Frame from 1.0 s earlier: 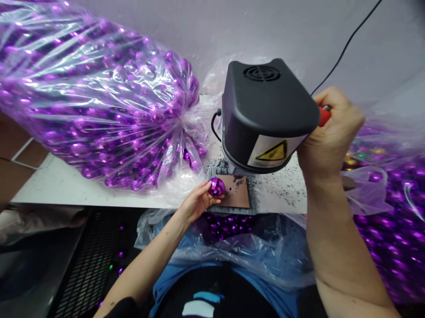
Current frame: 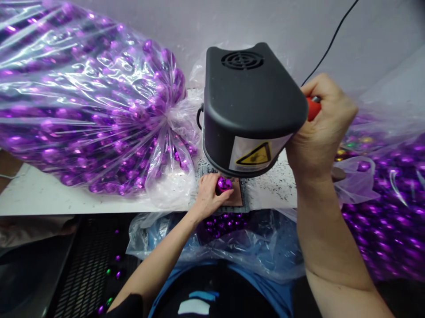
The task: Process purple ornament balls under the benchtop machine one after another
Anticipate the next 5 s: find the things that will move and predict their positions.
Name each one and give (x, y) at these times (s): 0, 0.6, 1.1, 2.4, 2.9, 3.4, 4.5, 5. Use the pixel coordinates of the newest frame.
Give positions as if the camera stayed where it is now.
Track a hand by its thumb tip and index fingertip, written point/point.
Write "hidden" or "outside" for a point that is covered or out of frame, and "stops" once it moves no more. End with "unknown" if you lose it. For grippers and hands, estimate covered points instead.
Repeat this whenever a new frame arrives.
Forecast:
red-handled press lever: (313, 108) (314, 108) (324, 147) hidden (286, 204) (306, 192) (317, 106) (313, 108)
left hand: (222, 191)/(216, 183) (224, 191)/(220, 183) (224, 191)/(219, 185) (225, 192)/(220, 190) (224, 192)/(218, 186) (224, 191)/(217, 181) (170, 168)/(173, 168) (183, 166)/(177, 165)
right hand: (280, 92)/(283, 115) (281, 93)/(284, 114) (292, 132)/(286, 140) unknown

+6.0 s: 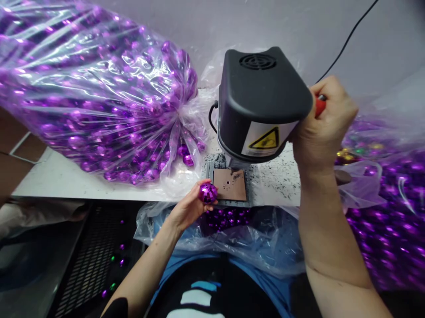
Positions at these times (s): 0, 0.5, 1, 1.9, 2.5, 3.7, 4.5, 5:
red-handled press lever: (319, 105) (319, 107) (318, 106) (320, 106) (319, 106) (320, 163) (298, 190) (292, 191)
purple ornament ball: (209, 193) (214, 190) (221, 179) (218, 176) (225, 179) (230, 180) stops
left hand: (195, 190)/(202, 183) (205, 191)/(208, 179) (220, 185)/(213, 172) (216, 179)/(211, 170) (223, 186)/(217, 174) (228, 186)/(223, 179) stops
right hand: (291, 89)/(292, 110) (296, 87)/(293, 109) (298, 86)/(290, 110) (298, 86)/(296, 111) (300, 85)/(297, 111) (287, 151)/(285, 154) (275, 177)/(273, 182) (271, 182)/(267, 183)

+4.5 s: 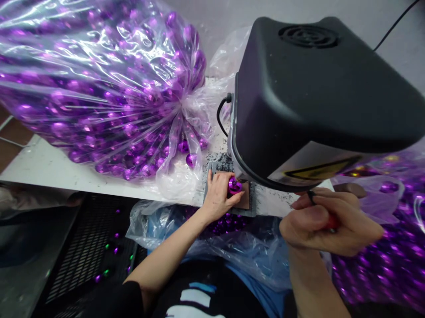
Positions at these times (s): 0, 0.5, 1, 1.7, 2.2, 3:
red-handled press lever: (329, 221) (319, 220) (302, 214) (390, 114) (392, 112) (394, 110)
purple ornament ball: (234, 185) (234, 185) (234, 185) (229, 206) hidden hidden
purple ornament ball: (191, 160) (191, 160) (191, 160) (191, 160) (191, 160) (186, 178)
left hand: (232, 191)/(229, 181) (232, 192)/(229, 182) (232, 191)/(227, 180) (230, 216)/(225, 195) (194, 204)/(196, 203) (166, 171)/(184, 170)
right hand: (299, 200)/(292, 203) (293, 205)/(283, 202) (267, 200)/(268, 195) (345, 90)/(337, 118) (350, 90)/(340, 118) (351, 91)/(341, 116)

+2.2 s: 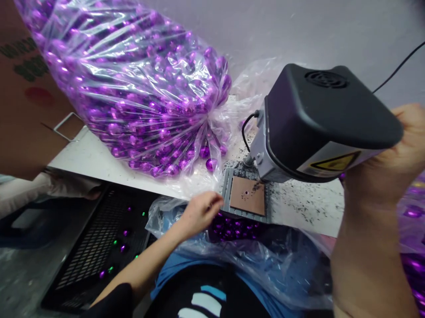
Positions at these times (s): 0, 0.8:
purple ornament ball: (211, 164) (210, 178)
left hand: (214, 203)/(215, 204) (194, 170)/(208, 171)

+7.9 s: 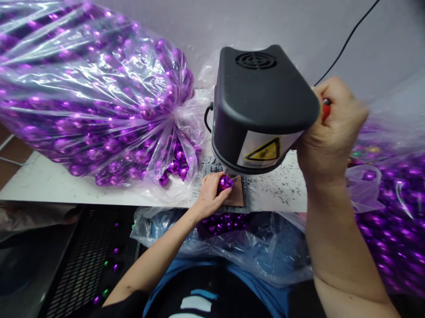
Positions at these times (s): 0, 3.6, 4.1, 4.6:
red-handled press lever: (325, 110) (316, 198) hidden hidden
purple ornament ball: (226, 183) (228, 185) (214, 228) hidden
left hand: (223, 189)/(222, 179) (226, 191)/(223, 180) (216, 236)/(211, 218) (183, 176)/(182, 168)
right hand: (302, 87)/(296, 116) (281, 180)/(275, 176) unknown

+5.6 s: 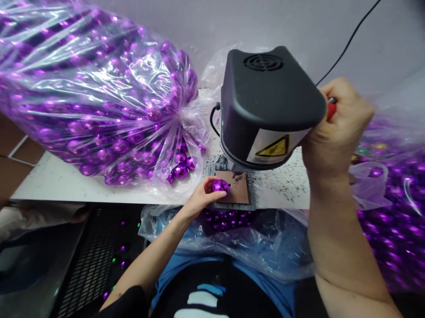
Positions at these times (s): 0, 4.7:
left hand: (218, 192)/(213, 182) (177, 176)/(183, 168)

